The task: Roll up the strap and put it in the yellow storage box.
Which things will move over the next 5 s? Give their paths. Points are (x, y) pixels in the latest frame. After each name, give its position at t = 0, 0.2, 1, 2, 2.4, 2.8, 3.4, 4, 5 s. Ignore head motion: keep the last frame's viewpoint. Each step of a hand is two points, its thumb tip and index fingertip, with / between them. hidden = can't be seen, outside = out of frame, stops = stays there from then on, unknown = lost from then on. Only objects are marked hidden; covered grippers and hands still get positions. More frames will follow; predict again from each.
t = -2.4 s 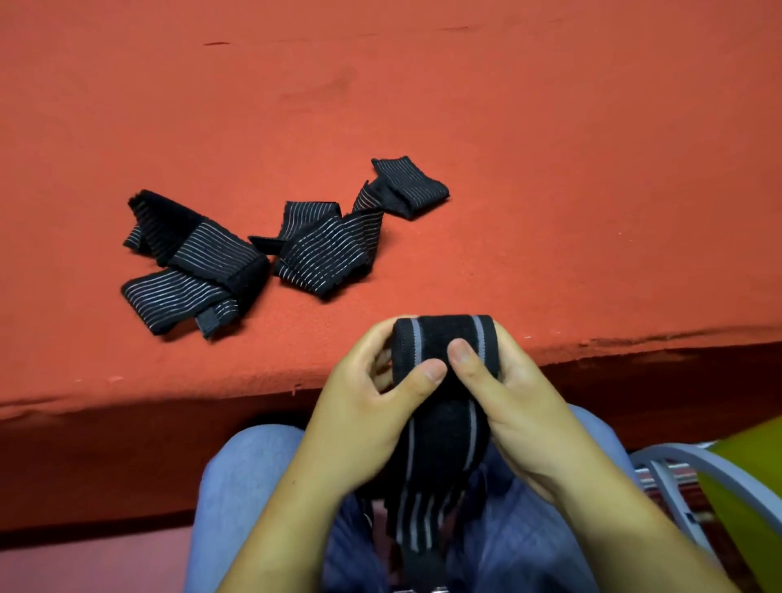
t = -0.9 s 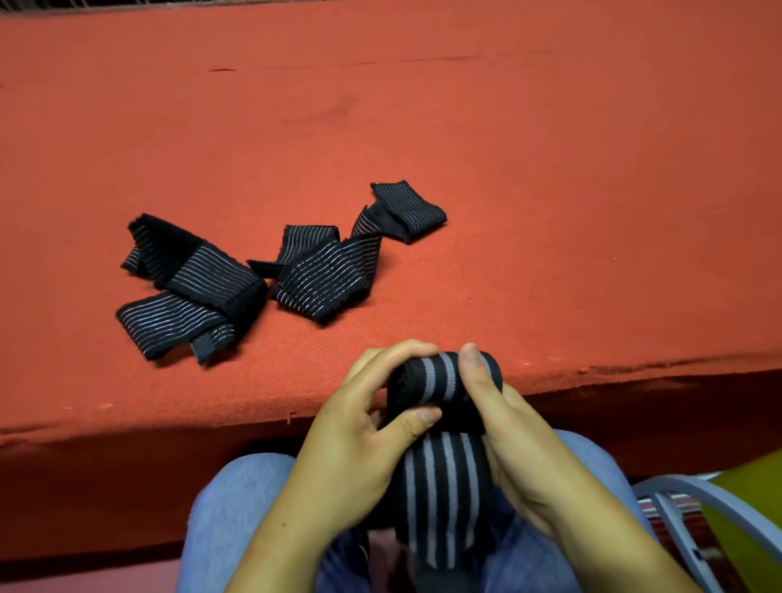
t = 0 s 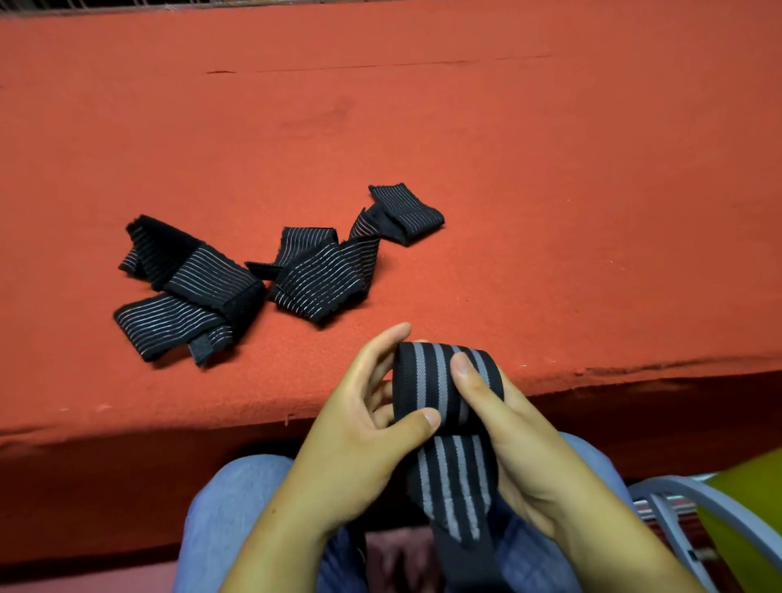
black strap with wide gray stripes: (446, 403) (445, 394) (435, 390) (481, 385) (486, 388) (486, 401) (691, 343) outside outside
left hand: (429, 424)/(421, 338) (430, 430)/(424, 340) (436, 415)/(421, 349) (445, 441)/(437, 395) (471, 428)/(430, 352) (474, 374)/(489, 373) (661, 289)/(682, 310) outside outside
right hand: (445, 360)/(427, 358) (441, 370)/(428, 359) (474, 423)/(440, 346) (484, 358)/(459, 350) (465, 373)/(468, 344) (452, 437)/(462, 365) (687, 395)/(701, 288) outside outside

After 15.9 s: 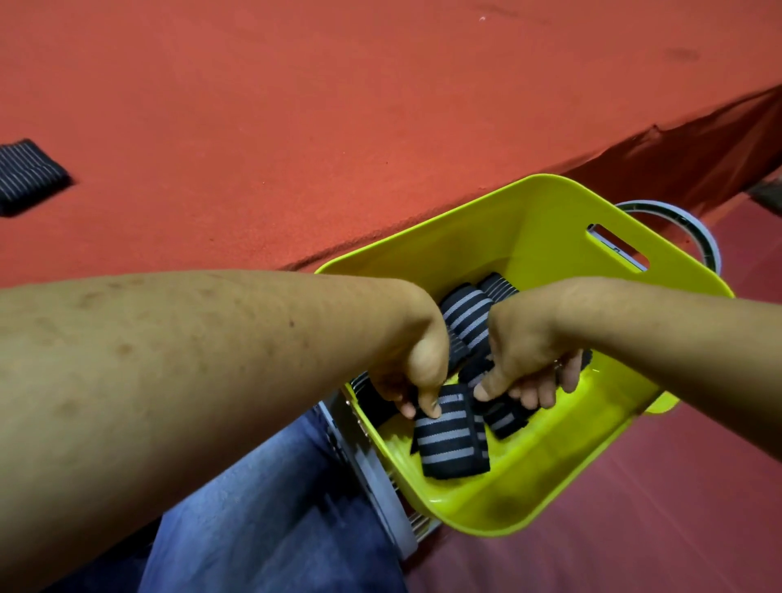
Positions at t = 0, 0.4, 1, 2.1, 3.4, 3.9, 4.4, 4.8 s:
black strap with wide gray stripes: (450, 430) (452, 428) (454, 424) (423, 424) hidden hidden hidden hidden

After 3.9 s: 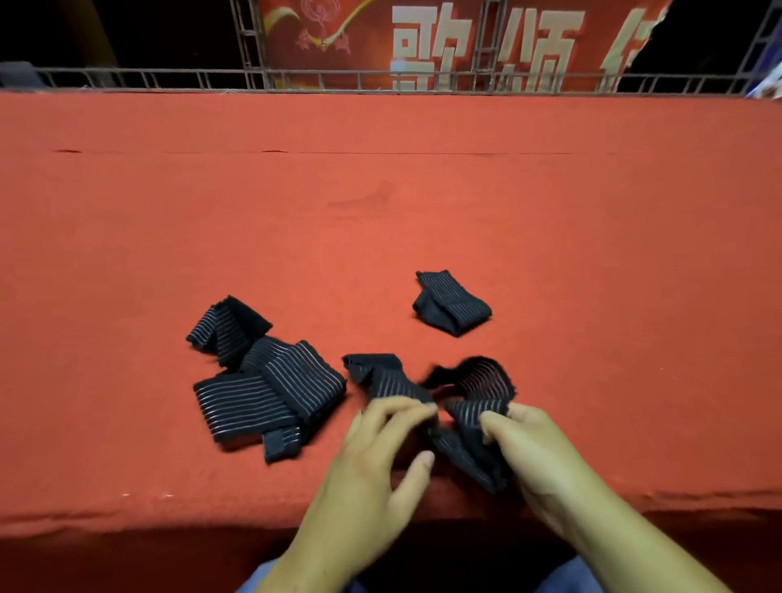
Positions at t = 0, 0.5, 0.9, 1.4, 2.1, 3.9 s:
black strap with thin white pinstripes: (389, 384) (413, 411) (412, 417) (404, 424) (488, 447) (452, 428)
black strap with thin white pinstripes: (474, 416) (523, 433) (537, 429) (540, 446) (582, 517) (672, 554)
left hand: (429, 454)/(436, 410) (441, 458)/(444, 451) (445, 469)/(449, 462) (388, 407)/(399, 422) (483, 436)/(509, 414) (432, 508)/(424, 369)
right hand: (476, 430)/(473, 440) (532, 435)/(562, 448) (455, 482)/(449, 408) (528, 477)/(497, 446) (572, 484)/(557, 467) (629, 474)/(586, 477)

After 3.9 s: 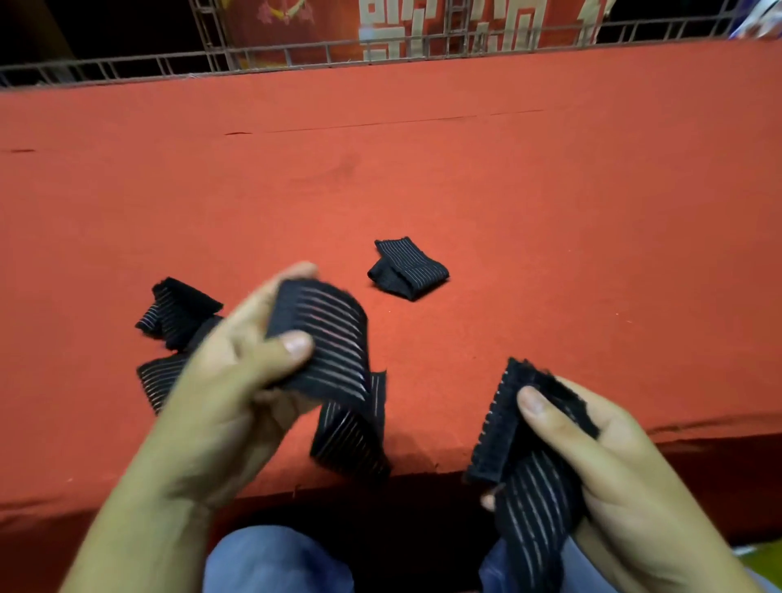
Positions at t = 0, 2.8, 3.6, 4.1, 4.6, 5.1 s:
black strap with thin white pinstripes: (336, 373) (357, 487) (357, 450) (364, 441) (392, 420) (393, 420)
black strap with thin white pinstripes: (535, 471) (515, 589) (458, 570) (446, 562) (459, 479) (452, 489)
left hand: (277, 444)/(327, 321) (400, 463)/(361, 496) (406, 473)/(411, 481) (397, 470)/(430, 475) (425, 423)/(429, 410) (432, 407)/(457, 409)
right hand: (516, 402)/(489, 412) (467, 461)/(450, 450) (446, 511)/(444, 520) (439, 509)/(436, 544) (476, 437)/(451, 430) (468, 422)/(441, 418)

